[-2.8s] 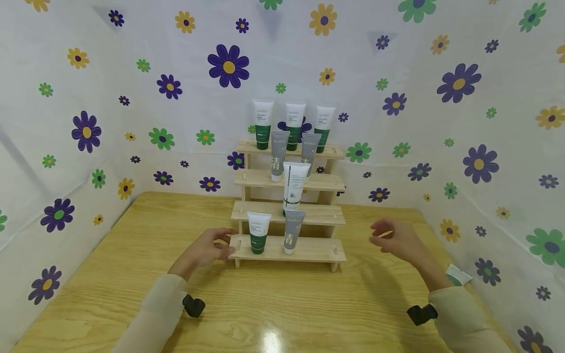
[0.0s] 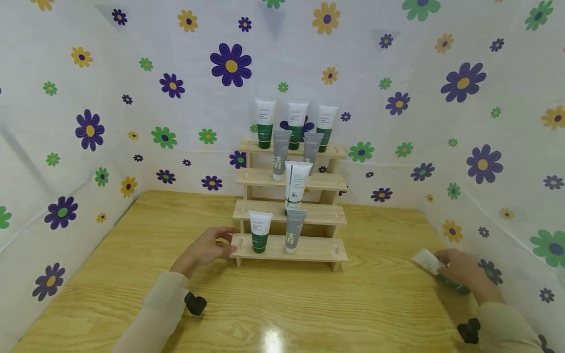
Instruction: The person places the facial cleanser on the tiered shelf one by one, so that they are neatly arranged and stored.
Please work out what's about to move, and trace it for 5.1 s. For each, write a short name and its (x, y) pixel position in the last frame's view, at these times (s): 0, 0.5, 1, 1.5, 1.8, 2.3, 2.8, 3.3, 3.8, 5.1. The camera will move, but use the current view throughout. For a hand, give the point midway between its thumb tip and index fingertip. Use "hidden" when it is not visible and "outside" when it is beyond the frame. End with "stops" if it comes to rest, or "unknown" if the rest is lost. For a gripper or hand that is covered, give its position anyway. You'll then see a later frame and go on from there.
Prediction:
white and green cleanser tube: hidden (421, 254) (408, 243) (386, 232) (372, 226) (358, 223) (350, 224) (342, 221) (333, 224) hidden

